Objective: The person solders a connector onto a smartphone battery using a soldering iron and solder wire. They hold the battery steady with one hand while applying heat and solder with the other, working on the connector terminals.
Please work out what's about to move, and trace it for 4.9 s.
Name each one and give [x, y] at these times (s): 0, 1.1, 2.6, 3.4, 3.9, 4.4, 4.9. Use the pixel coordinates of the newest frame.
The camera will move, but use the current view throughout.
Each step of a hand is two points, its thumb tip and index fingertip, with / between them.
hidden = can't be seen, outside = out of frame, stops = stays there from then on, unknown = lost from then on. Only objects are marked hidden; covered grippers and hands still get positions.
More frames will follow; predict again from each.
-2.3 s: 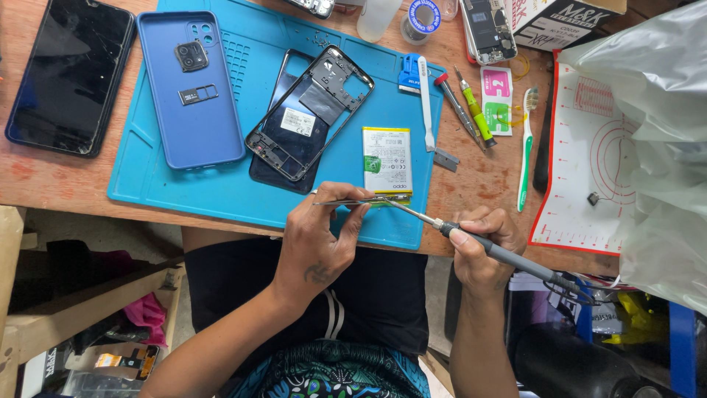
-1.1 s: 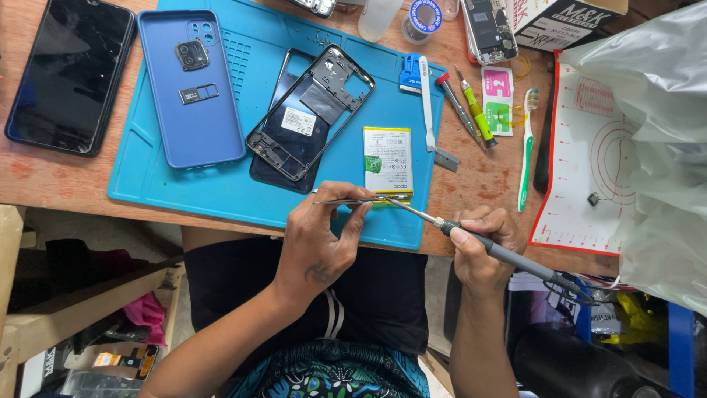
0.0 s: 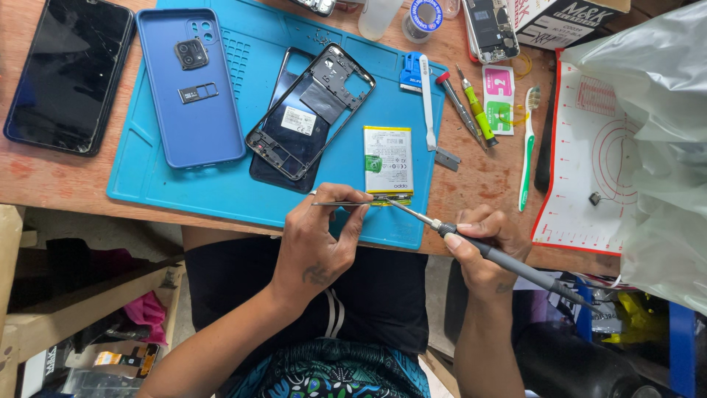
grey soldering iron: [490, 252] [491, 253] [498, 235] [504, 229] [501, 233] [503, 224] [505, 225]
right hand: [451, 236]/[467, 235] [448, 238]/[462, 235] [456, 228]/[471, 226] [461, 220]/[476, 218] [461, 224]/[476, 221] [461, 222]/[474, 216] [464, 220]/[478, 215]

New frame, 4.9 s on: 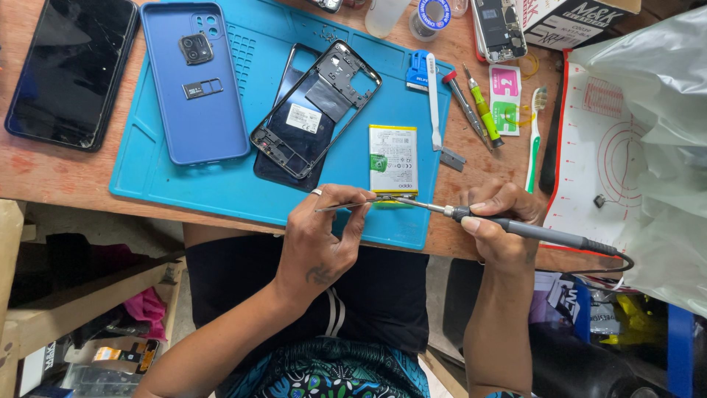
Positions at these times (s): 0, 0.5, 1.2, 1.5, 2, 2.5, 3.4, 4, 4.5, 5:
grey soldering iron: [510, 226] [508, 226] [508, 227] [508, 228] [508, 227] [510, 228] [529, 237] [630, 257] [570, 231] [568, 224]
metal tweezers: [348, 206] [348, 205] [347, 205] [348, 205] [347, 206] [347, 206] [344, 204] [321, 162] [369, 168] [166, 151]
left hand: [369, 206]/[361, 201] [369, 206]/[361, 201] [368, 205]/[360, 201] [368, 205]/[360, 200] [368, 205]/[360, 200] [368, 205]/[360, 200] [367, 205]/[355, 199] [343, 175]/[329, 155] [369, 198]/[354, 148] [221, 142]/[197, 119]
right hand: [469, 220]/[483, 215] [467, 220]/[480, 216] [467, 220]/[482, 217] [466, 221]/[480, 217] [466, 220]/[480, 216] [468, 220]/[481, 216] [502, 228]/[513, 224] [651, 265]/[622, 256] [587, 219]/[566, 213] [583, 222]/[568, 224]

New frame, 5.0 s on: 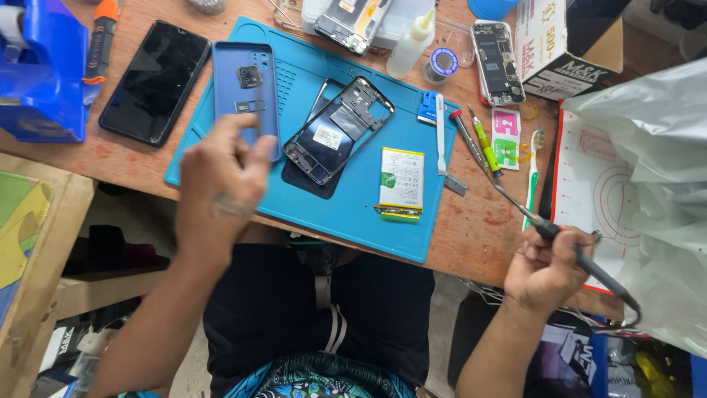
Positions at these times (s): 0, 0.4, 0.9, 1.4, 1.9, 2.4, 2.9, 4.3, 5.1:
grey soldering iron: [561, 242] [573, 243] [571, 248] [566, 249] [564, 253] [563, 246] [534, 244] [503, 241] [499, 239]
metal tweezers: [237, 138] [208, 131] [209, 139] stops
left hand: [272, 142]/[256, 125] [225, 150]/[197, 132] [255, 124]/[243, 133] [419, 146]/[415, 134] [458, 42]/[465, 22] [469, 67]/[480, 67] [379, 170]/[390, 169] [391, 203]/[386, 197] [389, 209]/[383, 202]
right hand: [574, 239]/[563, 243] [586, 230]/[576, 237] [579, 238]/[570, 240] [570, 239]/[565, 241] [570, 240]/[565, 241] [570, 238]/[563, 238] [539, 231]/[532, 239] [505, 246]/[501, 230] [498, 243]/[497, 227]

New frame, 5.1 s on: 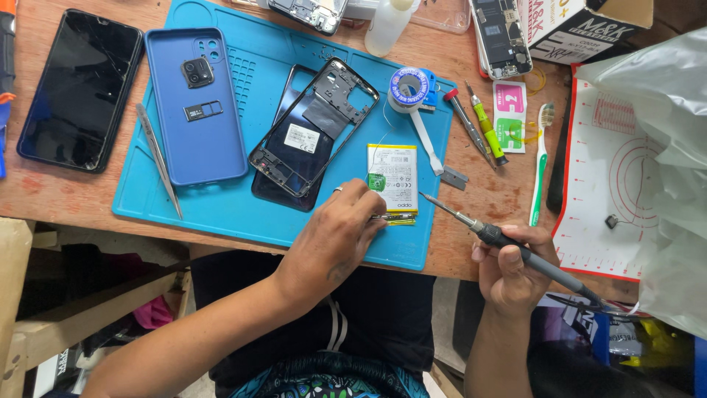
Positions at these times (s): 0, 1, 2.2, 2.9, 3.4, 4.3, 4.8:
grey soldering iron: [513, 248] [505, 249] [498, 263] stops
right hand: [511, 253]/[509, 232] [485, 236]/[494, 238] [471, 244]/[482, 248] [469, 245]/[479, 250] [466, 247]/[478, 253] [472, 247]/[483, 252] [471, 243]/[480, 249]

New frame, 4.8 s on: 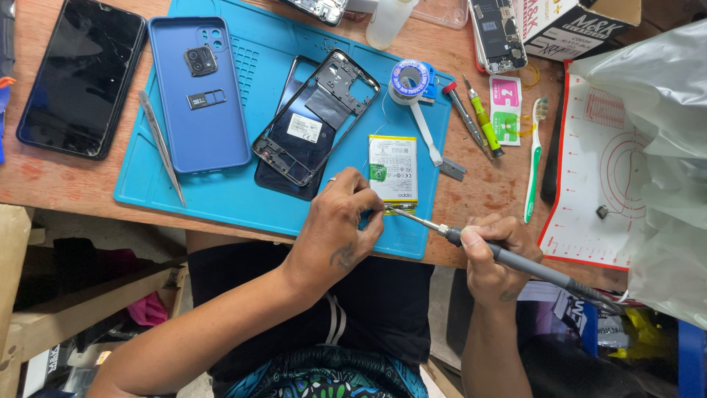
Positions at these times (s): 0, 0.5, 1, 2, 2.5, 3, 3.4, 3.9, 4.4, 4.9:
grey soldering iron: [496, 253] [496, 254] [498, 254] [512, 255] [510, 254] [506, 250] [502, 248] [497, 251] stops
left hand: [383, 217]/[379, 212] [383, 217]/[380, 210] [379, 213]/[380, 205] [362, 235]/[373, 231] [378, 216]/[382, 207] [373, 214]/[378, 203] [372, 207]/[378, 205] [371, 212]/[375, 211] stops
right hand: [470, 232]/[480, 238] [470, 231]/[480, 239] [474, 234]/[484, 240] [496, 238]/[505, 243] [495, 235]/[503, 238] [484, 231]/[493, 234] [480, 229]/[490, 233] [474, 232]/[483, 236] stops

